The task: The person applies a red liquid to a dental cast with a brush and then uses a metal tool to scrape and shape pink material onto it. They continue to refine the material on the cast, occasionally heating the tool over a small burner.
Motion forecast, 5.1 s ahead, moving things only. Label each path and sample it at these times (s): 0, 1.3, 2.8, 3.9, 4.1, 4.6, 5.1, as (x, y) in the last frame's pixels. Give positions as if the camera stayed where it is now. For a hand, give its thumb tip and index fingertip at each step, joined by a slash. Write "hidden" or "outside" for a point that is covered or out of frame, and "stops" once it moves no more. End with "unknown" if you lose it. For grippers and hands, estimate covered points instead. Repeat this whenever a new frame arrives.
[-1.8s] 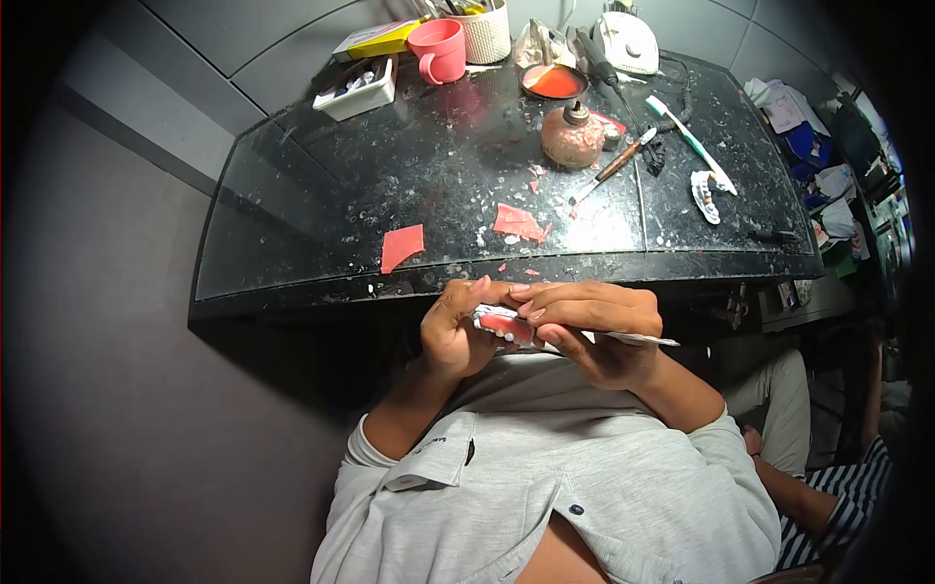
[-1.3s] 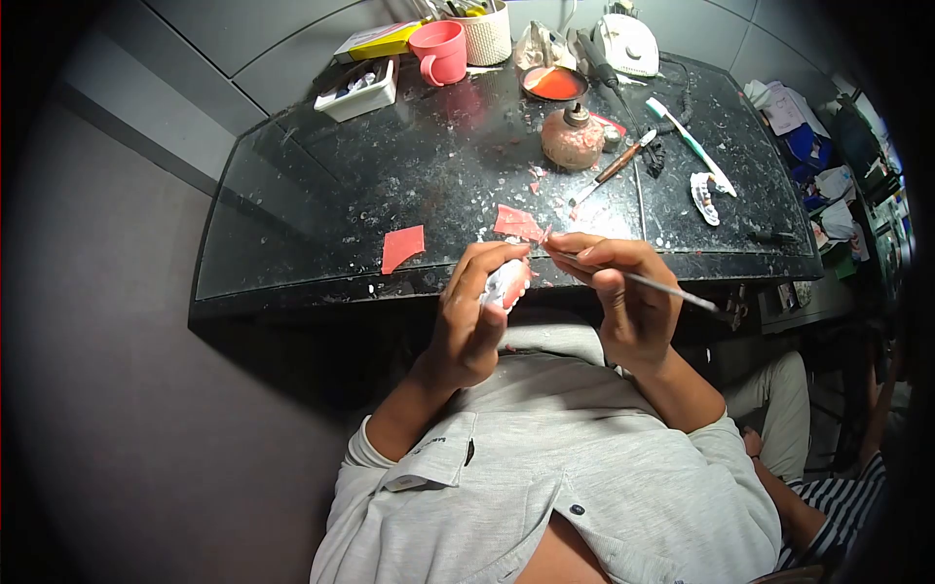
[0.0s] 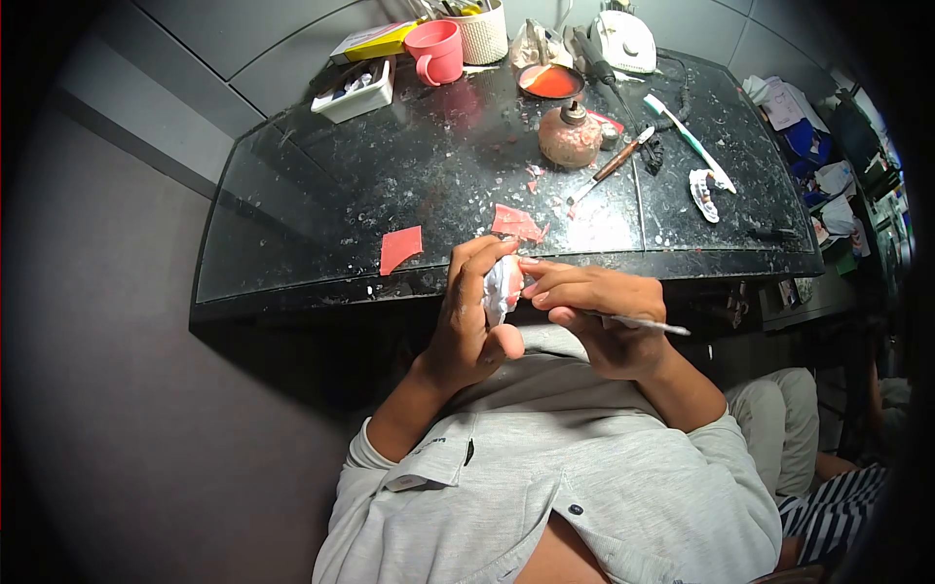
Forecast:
white dental cast with pink wax: (503, 288) (493, 278) (483, 275) (494, 301) (492, 302) (492, 300) (502, 297)
flat metal wax carving tool: (614, 318) (675, 253) (658, 258) (601, 364) (598, 365) (596, 369) (653, 324)
left hand: (529, 360)/(505, 235) (433, 325)/(508, 239) (417, 231)/(501, 221) (537, 316)/(480, 287) (535, 316)/(479, 286) (536, 313)/(480, 285) (546, 322)/(478, 287)
right hand: (545, 311)/(541, 294) (644, 284)/(627, 257) (627, 244)/(601, 226) (531, 326)/(527, 308) (530, 328)/(523, 311) (526, 332)/(524, 303) (589, 297)/(576, 277)

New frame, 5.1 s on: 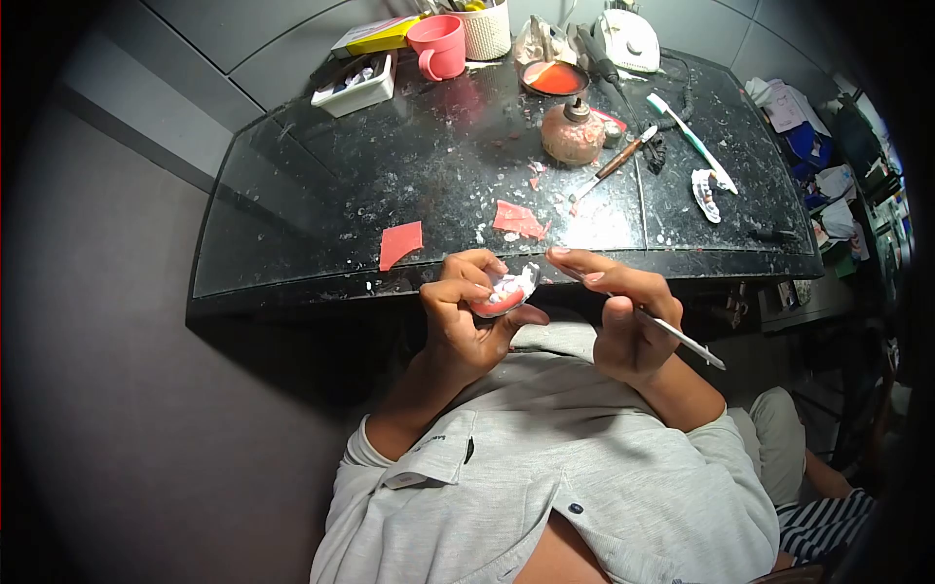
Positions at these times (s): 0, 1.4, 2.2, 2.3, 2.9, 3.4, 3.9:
flat metal wax carving tool: (657, 323) (602, 362) (605, 351) (608, 348) (611, 356) (597, 375) (603, 367)
right hand: (593, 295)/(580, 275) (529, 324)/(531, 304) (538, 314)/(532, 299) (540, 313)/(535, 298) (539, 341)/(533, 313) (523, 335)/(524, 315) (527, 334)/(529, 309)

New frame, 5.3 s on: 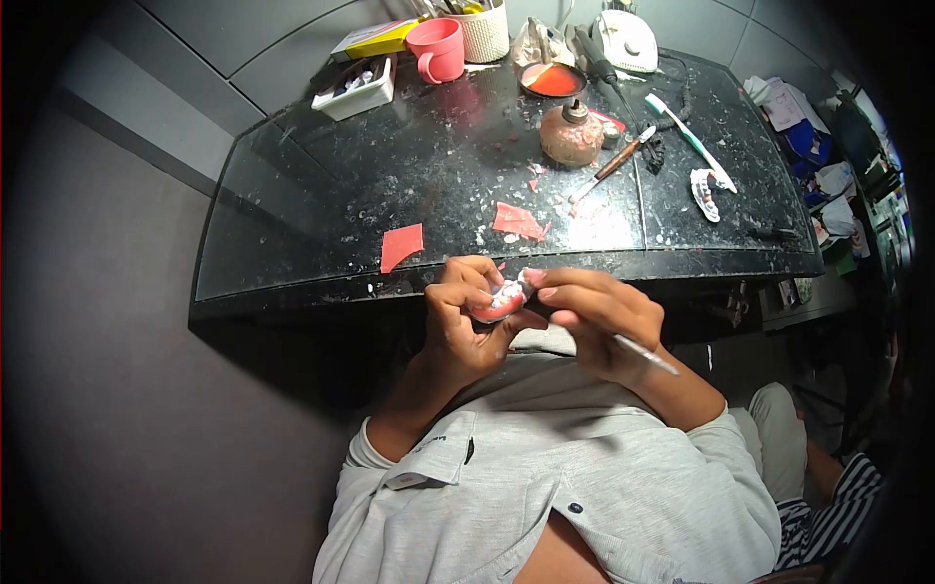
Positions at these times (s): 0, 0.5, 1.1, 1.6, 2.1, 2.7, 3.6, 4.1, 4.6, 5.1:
white dental cast with pink wax: (501, 299) (495, 299) (493, 299) (492, 299) (498, 298) (504, 311) (414, 178) (417, 151) (411, 139) (458, 133)
flat metal wax carving tool: (619, 339) (611, 326) (594, 361) (594, 355) (602, 343) (616, 335) (589, 214) stops
round wax-covered glass spirit burner: (571, 134) (571, 134) (571, 134) (571, 134) (571, 134) (571, 134) (575, 135) (539, 170) (528, 176) (528, 176)
left hand: (542, 321)/(482, 287) (540, 311)/(480, 279) (544, 315)/(480, 274) (542, 313)/(481, 274) (541, 308)/(485, 275) (549, 327)/(485, 271) (369, 134)/(447, 143) (391, 150)/(432, 142) (399, 141)/(414, 131) (433, 131)/(456, 105)
right hand: (547, 311)/(549, 289) (547, 324)/(536, 286) (524, 331)/(520, 304) (524, 326)/(523, 301) (536, 307)/(535, 288) (541, 318)/(530, 279) (584, 158)/(611, 123) (576, 201)/(589, 176) (603, 198)/(612, 181) (603, 188)/(623, 179)

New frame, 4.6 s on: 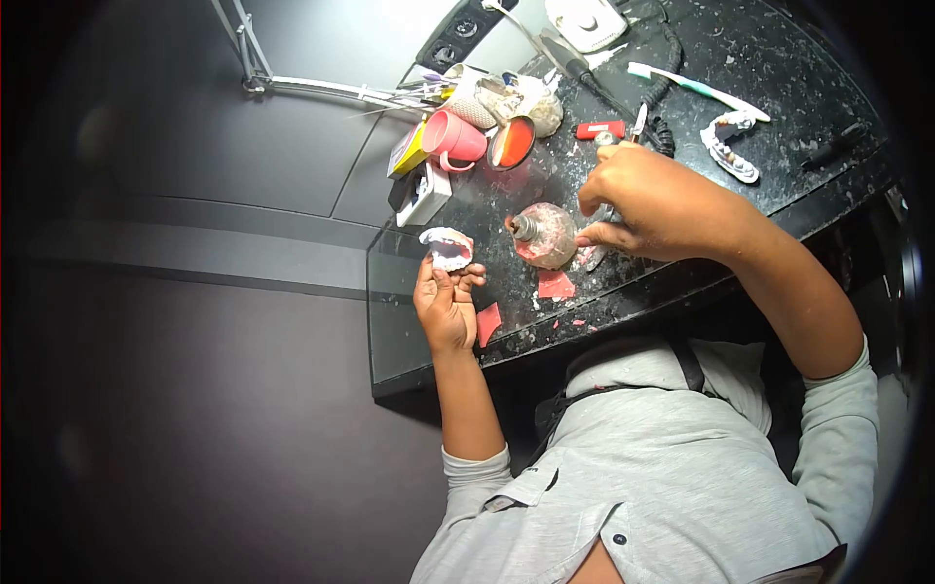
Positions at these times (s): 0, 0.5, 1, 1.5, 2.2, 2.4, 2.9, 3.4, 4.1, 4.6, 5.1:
white dental cast with pink wax: (447, 248) (471, 233) (480, 229) (478, 229) (442, 223) (439, 225) (450, 226) (468, 225) (478, 233) (483, 230) (471, 227)
left hand: (436, 259)/(450, 238) (451, 242)/(454, 214) (459, 261)/(467, 210) (456, 232)/(464, 212) (444, 240)/(448, 216) (445, 245)/(443, 225) (456, 234)/(445, 216) (462, 232)/(457, 214) (460, 235)/(460, 217) (459, 246)/(460, 213) (461, 234)/(457, 213)
right hand: (589, 242)/(600, 214) (596, 225)/(617, 199) (598, 230)/(612, 206) (598, 228)/(612, 204) (600, 221)/(617, 198) unknown

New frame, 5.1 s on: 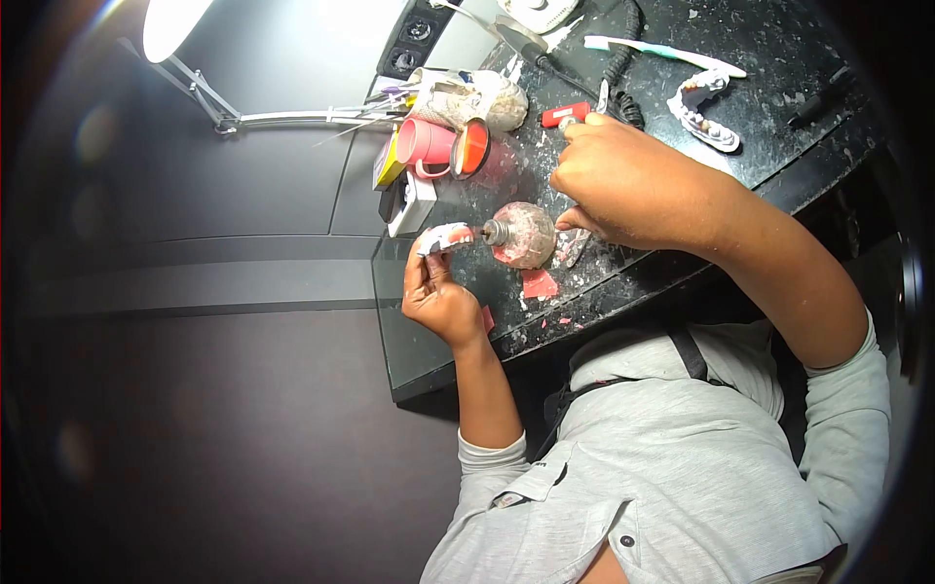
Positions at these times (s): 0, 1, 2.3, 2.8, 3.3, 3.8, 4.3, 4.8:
white dental cast with pink wax: (446, 238) (436, 236) (438, 237) (441, 252) (437, 242) (446, 230) (447, 237) (445, 277)
left hand: (437, 246)/(429, 227) (444, 245)/(428, 223) (451, 244)/(435, 222) (457, 268)/(443, 243) (454, 256)/(441, 233) (450, 240)/(439, 227) (448, 246)/(448, 235) (451, 298)/(451, 274)

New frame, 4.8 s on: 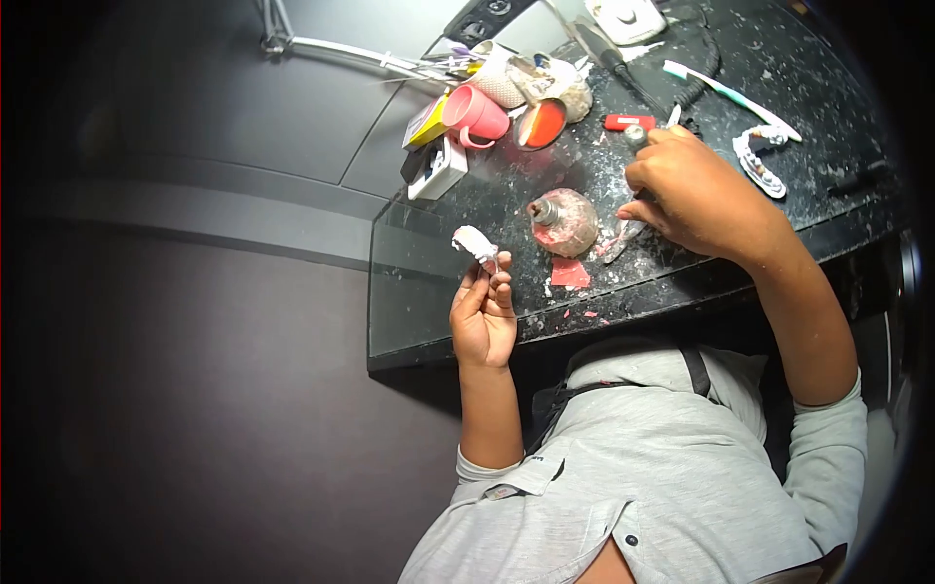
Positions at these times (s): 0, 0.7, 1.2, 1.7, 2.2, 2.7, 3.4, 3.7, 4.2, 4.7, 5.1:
white dental cast with pink wax: (475, 247) (507, 346) (505, 367) (478, 270) (475, 209) (492, 190) (500, 198) (494, 251) (507, 321) (497, 340) (502, 321)
left hand: (476, 269)/(481, 245) (482, 365)/(505, 322) (467, 378)/(510, 354) (465, 281)/(469, 259) (451, 200)/(465, 187) (466, 175)/(483, 161) (478, 190)/(487, 174) (474, 254)/(483, 235) (468, 320)/(504, 287) (459, 339)/(496, 299) (466, 335)/(511, 293)
right hand: (634, 210)/(654, 196) (619, 202)/(641, 190) (616, 201)/(637, 189) (619, 195)/(644, 185) stops

